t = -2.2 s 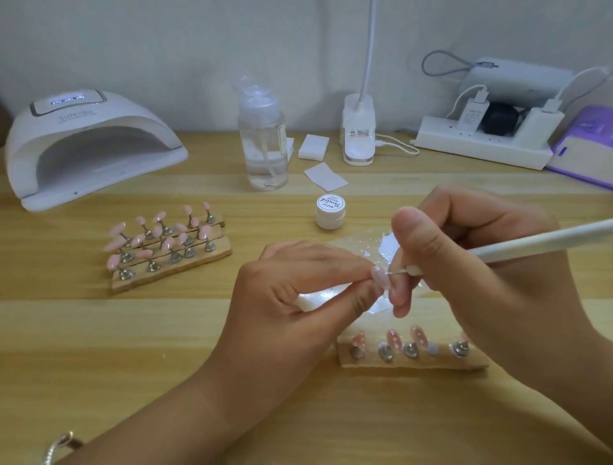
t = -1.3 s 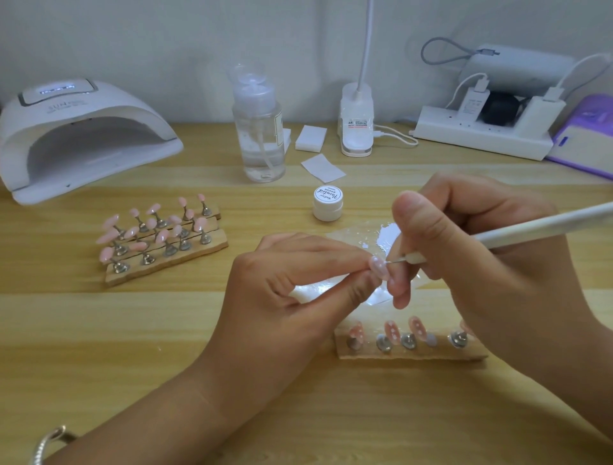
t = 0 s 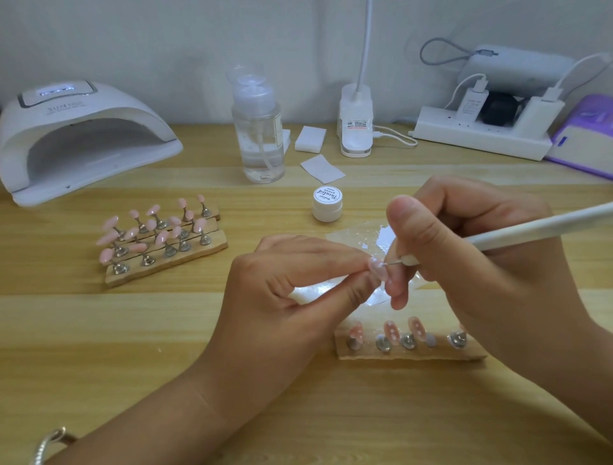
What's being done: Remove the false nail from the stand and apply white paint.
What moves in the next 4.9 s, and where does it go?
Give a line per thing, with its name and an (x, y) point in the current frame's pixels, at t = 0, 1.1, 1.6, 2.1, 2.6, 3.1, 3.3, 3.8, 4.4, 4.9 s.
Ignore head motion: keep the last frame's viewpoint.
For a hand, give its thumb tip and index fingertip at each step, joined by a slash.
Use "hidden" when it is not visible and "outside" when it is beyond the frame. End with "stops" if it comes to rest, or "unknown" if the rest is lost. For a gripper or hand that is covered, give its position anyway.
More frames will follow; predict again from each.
white dotting tool: hidden (475, 199) (469, 208) (468, 208) (467, 212) (465, 212) (463, 214) (502, 185) (523, 220) (516, 225)
pink false nail on metal holder: hidden (363, 279) (363, 280) (362, 280) (362, 280) (362, 281) (362, 280) (370, 271) (373, 261) (372, 260)

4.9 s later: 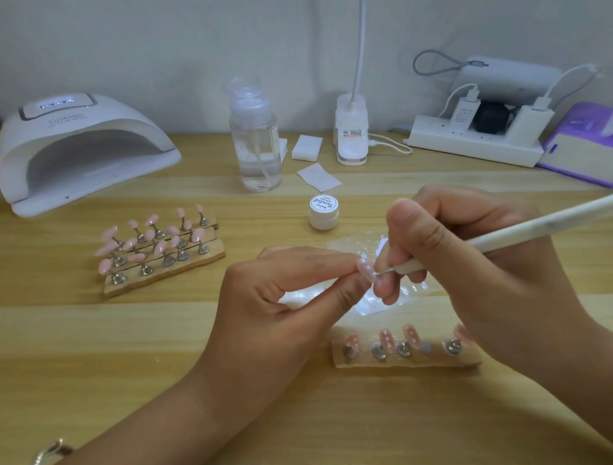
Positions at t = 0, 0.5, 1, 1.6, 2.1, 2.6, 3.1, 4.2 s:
white dotting tool: (503, 237) (502, 240) (505, 235) (516, 227) (548, 193) (470, 219) (432, 237) (515, 313)
pink false nail on metal holder: (367, 269) (366, 269) (367, 269) (367, 269) (366, 268) (360, 262) (362, 261) (440, 340)
left hand: (368, 277)/(376, 277) (367, 276)/(375, 274) (367, 277)/(377, 269) (371, 274)/(377, 265) (369, 276)/(376, 270) (363, 267)/(370, 258) (361, 269)/(369, 253) (404, 363)/(391, 335)
right hand: (399, 206)/(399, 264) (391, 210)/(391, 266) (400, 202)/(402, 262) (408, 179)/(414, 249) (447, 136)/(460, 210) (375, 216)/(378, 197) (361, 269)/(353, 221) (448, 346)/(452, 293)

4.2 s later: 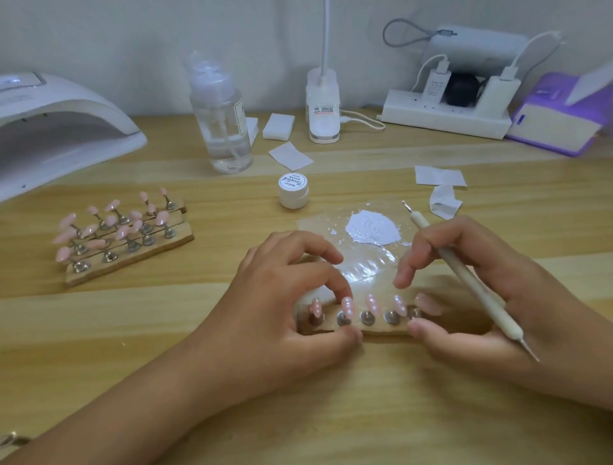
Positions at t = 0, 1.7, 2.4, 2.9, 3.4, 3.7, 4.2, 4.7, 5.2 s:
white dotting tool: (467, 276) (507, 245) (531, 236) (456, 299) (481, 293) (566, 157) (408, 180) stops
pink false nail on metal holder: (426, 306) (445, 274) (460, 258) (402, 321) (401, 326) (316, 230) (314, 244) stops
left hand: (364, 331)/(354, 305) (375, 344)/(373, 278) (381, 329)/(374, 279) (411, 284)/(405, 331) (424, 310)/(398, 337) (342, 241)/(328, 245) (331, 257)/(337, 252) (328, 262)/(333, 260) (327, 260)/(332, 261)
right hand: (408, 312)/(409, 260) (429, 282)/(433, 230) (465, 292)/(461, 221) (393, 295)/(405, 334) (370, 260)/(373, 278) (562, 106)/(437, 160) (381, 160)/(370, 202) (379, 166)/(368, 209) (378, 165)/(369, 207)

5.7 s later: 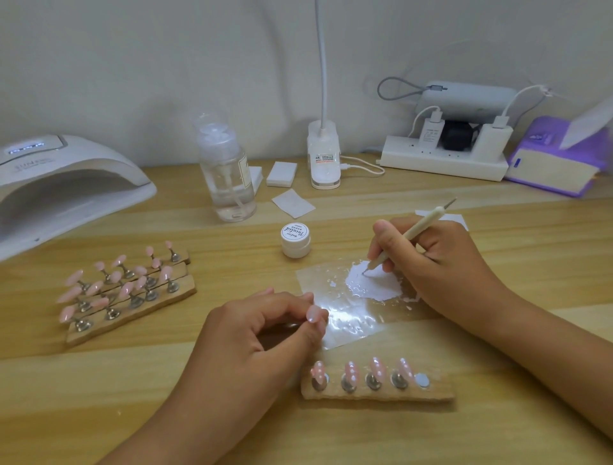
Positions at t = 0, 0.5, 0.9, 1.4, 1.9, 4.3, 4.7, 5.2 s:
right hand: (380, 218)/(371, 259) (378, 218)/(372, 262) (375, 223)/(369, 264) (370, 226)/(367, 268) (369, 230)/(365, 270) unknown

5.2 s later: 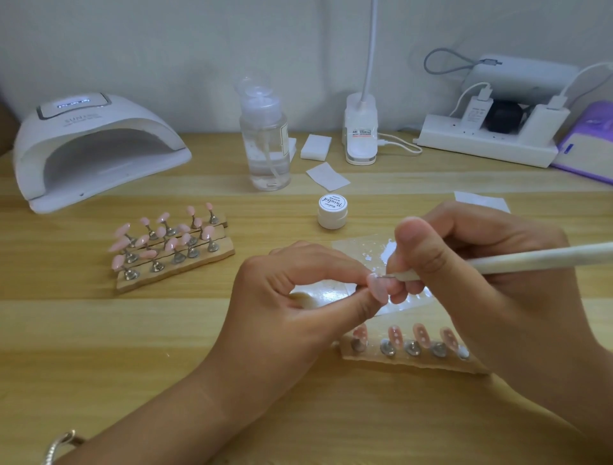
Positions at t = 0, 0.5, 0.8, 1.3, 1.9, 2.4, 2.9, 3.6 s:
white dotting tool: hidden hidden hidden hidden (522, 181) (482, 218) stops

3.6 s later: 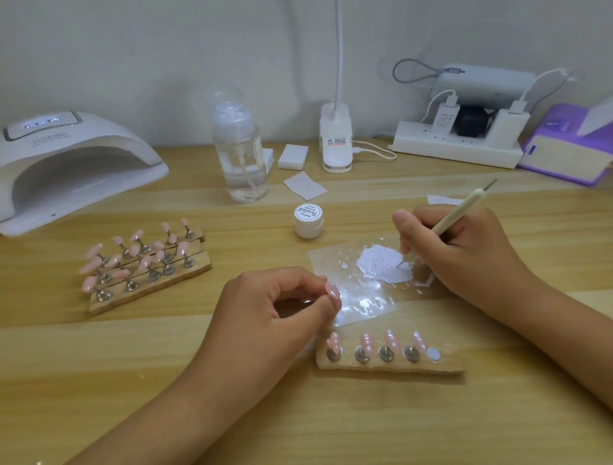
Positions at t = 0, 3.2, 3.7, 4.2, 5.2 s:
white dotting tool: (446, 222) hidden hidden (457, 222) (432, 239)

